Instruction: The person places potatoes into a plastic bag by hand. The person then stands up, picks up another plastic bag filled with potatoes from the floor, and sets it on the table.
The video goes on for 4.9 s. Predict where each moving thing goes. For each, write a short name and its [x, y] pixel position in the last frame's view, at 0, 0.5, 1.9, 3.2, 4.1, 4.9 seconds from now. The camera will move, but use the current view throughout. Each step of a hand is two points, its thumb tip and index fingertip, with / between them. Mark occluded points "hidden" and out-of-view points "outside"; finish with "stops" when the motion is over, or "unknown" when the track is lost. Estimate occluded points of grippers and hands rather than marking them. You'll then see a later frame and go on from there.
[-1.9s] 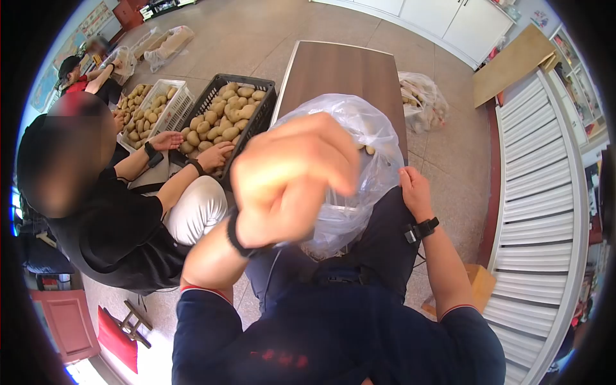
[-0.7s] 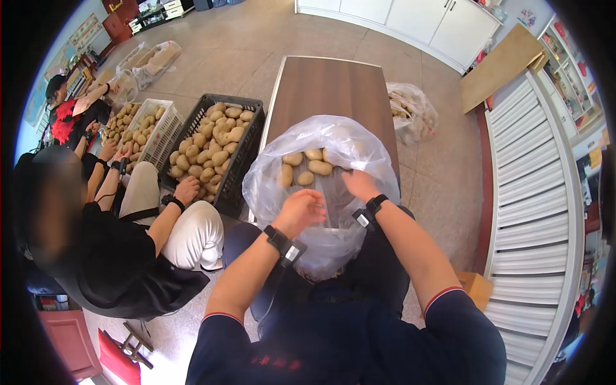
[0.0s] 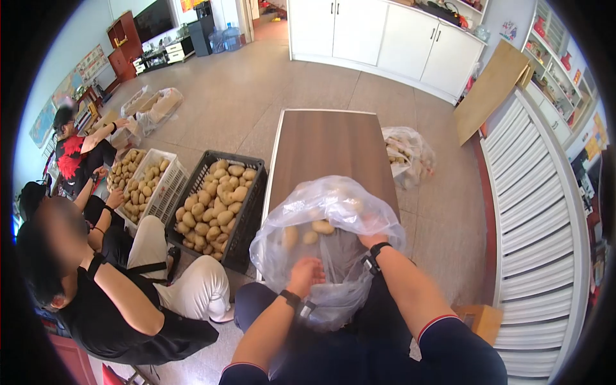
small oval potato: hidden hidden hidden hidden [331, 264] [313, 268]
left hand: [316, 263]/[318, 260] [314, 265]/[317, 263] [301, 254]/[309, 251] [230, 233]/[235, 232] [305, 258]/[306, 257] [313, 261]/[315, 257]
right hand: [358, 222]/[365, 216] [357, 245]/[359, 236] [333, 261]/[335, 252] [341, 267]/[338, 256] [329, 268]/[330, 254] [326, 262]/[325, 264]

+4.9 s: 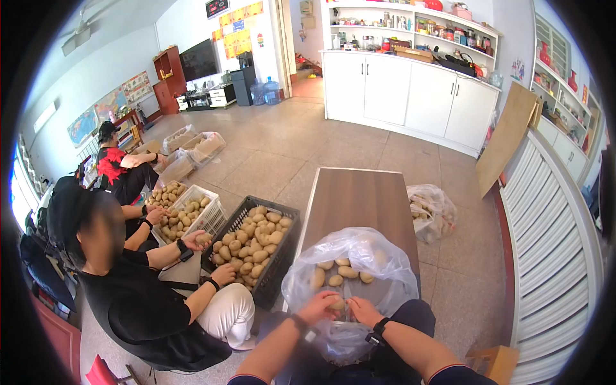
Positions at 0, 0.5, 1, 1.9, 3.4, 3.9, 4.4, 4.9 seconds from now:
small oval potato: [336, 304] [292, 274] [268, 273] hidden hidden hidden hidden hidden
yellow oval potato: [367, 276] [367, 276] [367, 276] [367, 276] [363, 278] [355, 298] [357, 301] [356, 307]
left hand: [337, 296]/[339, 294] [285, 267]/[293, 264] [261, 269]/[264, 266] [271, 269]/[276, 267] [324, 286]/[326, 287] [322, 287]/[324, 288] stops
right hand: [349, 300]/[347, 303] [347, 307]/[348, 307] [347, 309]/[349, 308] [347, 308]/[351, 306] [363, 290]/[361, 281] [353, 303]/[353, 292] [355, 298]/[354, 293] [351, 304]/[348, 299]

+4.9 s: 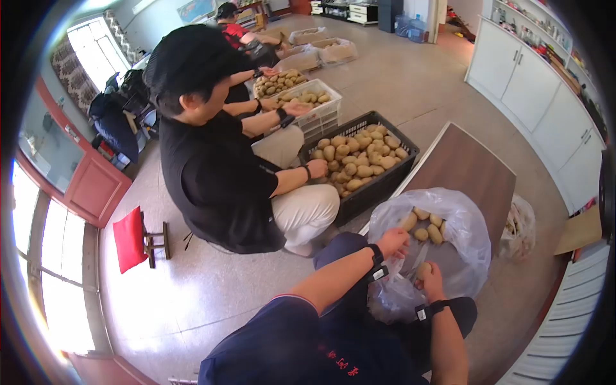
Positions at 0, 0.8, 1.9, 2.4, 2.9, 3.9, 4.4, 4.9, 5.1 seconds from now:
yellow oval potato: [424, 271] [417, 265] [413, 264] [413, 246] [394, 204] hidden hidden hidden hidden
left hand: [407, 234]/[409, 236] [414, 242]/[414, 242] [420, 252]/[418, 253] [416, 234]/[419, 236] [389, 192]/[399, 193] [354, 184]/[358, 182] [401, 209]/[405, 212] [406, 213]/[409, 216] [406, 215]/[410, 217]
right hand: [423, 267]/[423, 260] [418, 262]/[416, 260] [423, 259]/[415, 257] [424, 260]/[417, 261] [420, 264]/[415, 269] [418, 264]/[414, 268] [430, 251]/[437, 239] [432, 244]/[433, 231] [431, 246]/[432, 236]

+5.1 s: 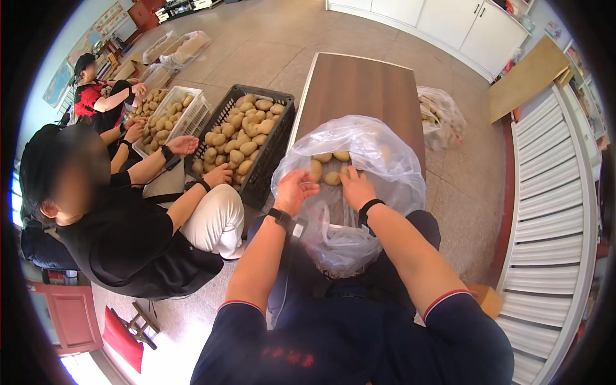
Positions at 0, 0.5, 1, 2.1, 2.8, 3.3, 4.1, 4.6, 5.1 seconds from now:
oblong potato: [345, 171] [342, 183] [339, 196] [263, 167] hidden hidden hidden hidden hidden
small round potato: [332, 178] [332, 178] [332, 178] [332, 178] [332, 178] [332, 178] [329, 186] [326, 192] [318, 192]
left hand: [301, 170]/[308, 170] [306, 175]/[311, 175] [315, 180]/[316, 180] [253, 163]/[262, 160] [239, 170]/[241, 166] [278, 163]/[283, 162] [307, 176]/[311, 176] [317, 179]/[320, 182] [318, 184]/[324, 185]
right hand: [349, 183]/[344, 174] [358, 202]/[356, 193] [336, 201]/[339, 187] [344, 218]/[346, 209] [344, 219]/[347, 210] [340, 194]/[340, 178] [347, 207]/[339, 197] [324, 197]/[327, 192] [328, 198]/[328, 195]

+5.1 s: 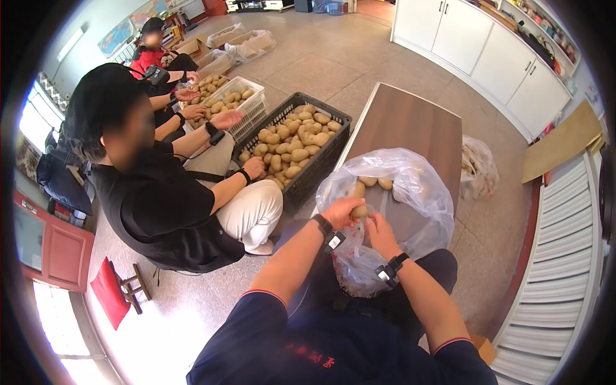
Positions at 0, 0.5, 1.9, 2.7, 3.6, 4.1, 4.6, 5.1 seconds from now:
small round potato: [359, 211] [323, 177] hidden hidden hidden hidden hidden hidden
left hand: [362, 204]/[366, 206] [319, 168]/[327, 169] [298, 166]/[304, 165] [369, 183]/[370, 188] [357, 172]/[360, 168] [356, 172]/[360, 166] [359, 173]/[363, 169] [361, 174]/[365, 169]
right hand: [368, 219]/[368, 216] [376, 241]/[375, 236] [377, 248]/[376, 241] [400, 206]/[404, 193] [413, 165]/[411, 166] [410, 158]/[409, 159] [410, 163]/[410, 167] [411, 173]/[411, 177]

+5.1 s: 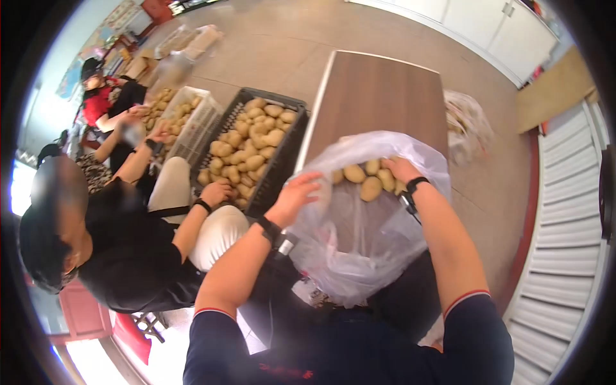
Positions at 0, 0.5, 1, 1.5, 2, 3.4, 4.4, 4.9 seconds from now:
large clear plastic bag: [368, 212] [365, 216] [358, 222] [360, 227] stops
large oblong potato: hidden [399, 169] [391, 186] [352, 213] [320, 203] hidden hidden hidden
plump yellow potato: [399, 188] [399, 188] [399, 188] [399, 188] [399, 188] [375, 218] [340, 224] [328, 217]
left hand: [316, 183]/[322, 173] [320, 184]/[326, 175] [324, 193]/[330, 184] [334, 201]/[336, 195] [312, 193]/[320, 193] [253, 185]/[246, 182] [335, 218]/[336, 207] [331, 222]/[334, 212]
right hand: [385, 158]/[387, 161] [399, 173]/[401, 167] [394, 192]/[400, 189] [365, 210]/[359, 211] [359, 208]/[358, 208] [372, 231]/[379, 213] [344, 216]/[342, 233] [351, 210]/[345, 220]

